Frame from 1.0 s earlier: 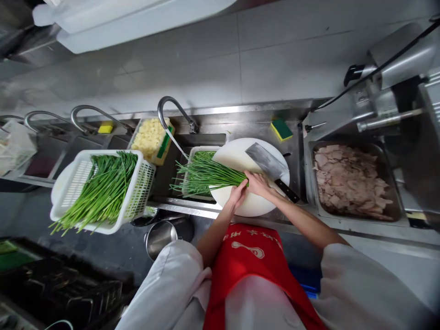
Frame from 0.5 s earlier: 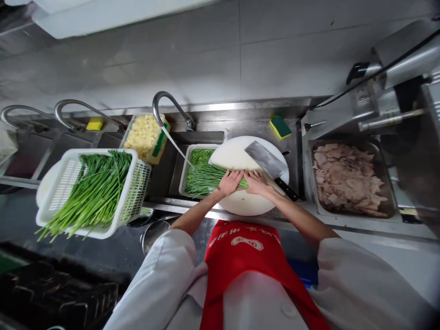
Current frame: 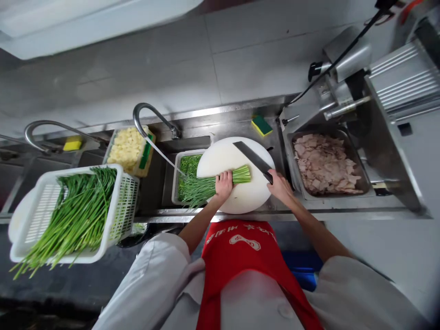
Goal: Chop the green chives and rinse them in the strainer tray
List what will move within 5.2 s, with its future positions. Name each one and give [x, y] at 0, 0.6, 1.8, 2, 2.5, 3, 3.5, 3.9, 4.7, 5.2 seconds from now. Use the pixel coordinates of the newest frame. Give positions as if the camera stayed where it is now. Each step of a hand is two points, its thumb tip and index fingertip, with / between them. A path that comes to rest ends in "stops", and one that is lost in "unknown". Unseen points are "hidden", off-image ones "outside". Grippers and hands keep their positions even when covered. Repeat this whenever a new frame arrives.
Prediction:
steel cleaver with black handle: [254, 159] [247, 164] [239, 171] [238, 169] [240, 170] [235, 163] [238, 164] [257, 155] [274, 171] [266, 169]
bunch of green chives: [216, 183] [216, 184] [216, 187] [217, 187] [216, 189] [216, 188] [213, 188] stops
pale chive stem ends: hidden hidden hidden hidden hidden hidden [242, 166] [242, 166] [248, 168] [254, 164]
left hand: [235, 180]/[229, 170] [238, 182]/[230, 170] [237, 178]/[230, 170] [237, 178]/[230, 170] [236, 178]/[231, 170] [237, 178]/[232, 171] [236, 183]/[229, 172] [234, 187]/[223, 170] [260, 172]/[248, 161] [268, 166]/[259, 155]
right hand: [271, 185]/[269, 174] [259, 182]/[260, 182] [251, 192]/[254, 194] [249, 190]/[252, 191] [251, 192]/[254, 194] [246, 183]/[248, 183] [247, 179]/[249, 179] [266, 173]/[269, 173] [279, 184]/[280, 190] [266, 182]/[268, 187]

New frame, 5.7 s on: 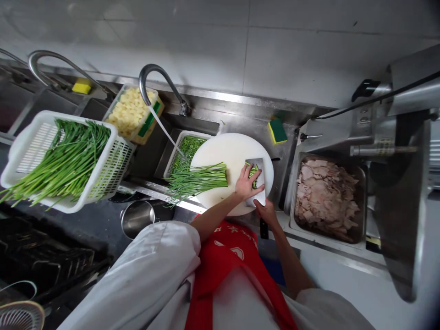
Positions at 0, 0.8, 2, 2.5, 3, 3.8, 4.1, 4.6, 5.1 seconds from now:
steel cleaver with black handle: [257, 183] [163, 206] [70, 192] [85, 201] [159, 276] [252, 194] [241, 176] [241, 174] [245, 169]
bunch of green chives: [199, 179] [199, 179] [199, 179] [199, 179] [199, 179] [202, 176] [211, 175] [211, 179] [212, 181]
pale chive stem ends: [253, 174] [188, 190] [128, 179] [128, 179] [128, 179] hidden hidden hidden hidden
left hand: [264, 187]/[261, 172] [164, 206]/[159, 197] [82, 191]/[92, 186] [56, 191]/[65, 188] [99, 248]/[103, 249] [218, 189]/[217, 170] [232, 182]/[227, 164] [229, 180]/[222, 164] [229, 176]/[225, 167]
right hand: [254, 200]/[256, 204] [173, 230]/[180, 228] [73, 200]/[74, 198] [91, 211]/[96, 209] [150, 299]/[149, 299] [252, 222]/[254, 216] [247, 204]/[248, 194] [250, 200]/[250, 192] [249, 198]/[250, 194]

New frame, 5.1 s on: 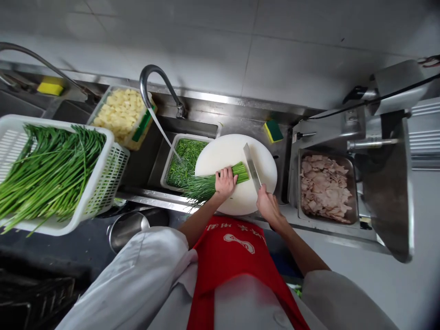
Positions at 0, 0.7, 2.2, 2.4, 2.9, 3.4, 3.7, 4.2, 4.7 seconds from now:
steel cleaver with black handle: [252, 168] [235, 160] [230, 167] [226, 174] [223, 168] [212, 169] [223, 169] [214, 175] [218, 167]
left hand: [237, 175]/[231, 167] [237, 174]/[231, 167] [223, 191]/[213, 172] [221, 188]/[215, 174] [221, 193]/[209, 173] [216, 191]/[210, 177] [220, 187]/[213, 175] [217, 191]/[208, 178] [218, 191]/[206, 176]
right hand: [260, 194]/[259, 191] [244, 181]/[245, 179] [240, 189]/[242, 187] [238, 197]/[238, 192] [232, 186]/[234, 186] [226, 193]/[225, 189] [232, 185]/[234, 184] [227, 196]/[228, 193] [230, 186]/[233, 185]

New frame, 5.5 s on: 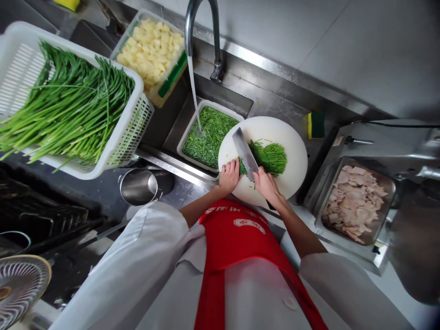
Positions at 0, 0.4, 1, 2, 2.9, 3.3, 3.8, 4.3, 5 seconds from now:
steel cleaver with black handle: [245, 154] [236, 161] [228, 159] [226, 160] [302, 174] [300, 174] [301, 175] [295, 177] [277, 158]
bunch of green chives: [237, 167] [232, 172] [227, 176] [230, 182] hidden hidden hidden hidden hidden
left hand: [242, 174]/[236, 159] [237, 179]/[235, 170] [232, 181]/[230, 174] [234, 182]/[233, 180] [258, 173]/[261, 160] [236, 157]/[239, 148] [217, 129]/[217, 125] [267, 149]/[262, 136] [277, 170]/[280, 154]
right hand: [254, 174]/[256, 173] [247, 182]/[248, 181] [241, 181]/[243, 179] [238, 183]/[240, 180] [300, 193]/[302, 195] [296, 194]/[298, 195] [297, 193]/[297, 197] [287, 191]/[290, 197] [267, 175]/[272, 178]

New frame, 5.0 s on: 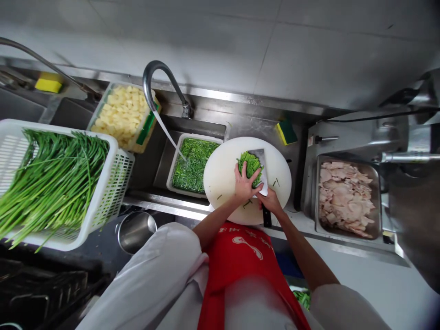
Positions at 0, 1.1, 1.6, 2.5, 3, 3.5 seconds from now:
steel cleaver with black handle: [258, 173] [271, 167] [291, 197] [221, 175] [262, 184] [259, 183]
pile of chopped chives: [250, 169] [192, 167] [192, 167] [186, 168] [197, 165] [194, 163]
left hand: [262, 185]/[260, 169] [212, 180]/[207, 168] [252, 194]/[251, 179] [191, 170]/[191, 163] [202, 178]/[199, 168] [197, 171]/[195, 162]
right hand: [254, 192]/[260, 193] [269, 186]/[277, 190] [289, 215]/[294, 221] [218, 199]/[224, 201] [247, 205]/[258, 202] [246, 204]/[257, 202]

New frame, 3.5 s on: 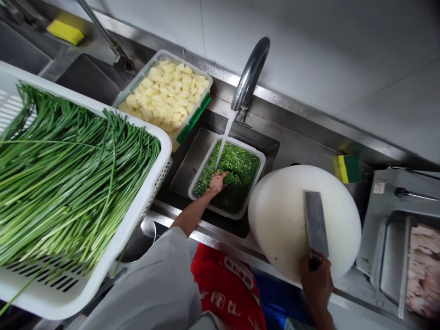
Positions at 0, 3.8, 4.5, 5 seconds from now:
pile of chopped chives: [228, 175] [77, 259] stops
left hand: [228, 184]/[226, 173] outside outside/[2, 178] outside
right hand: [305, 255]/[315, 252] [134, 234]/[154, 222] outside outside

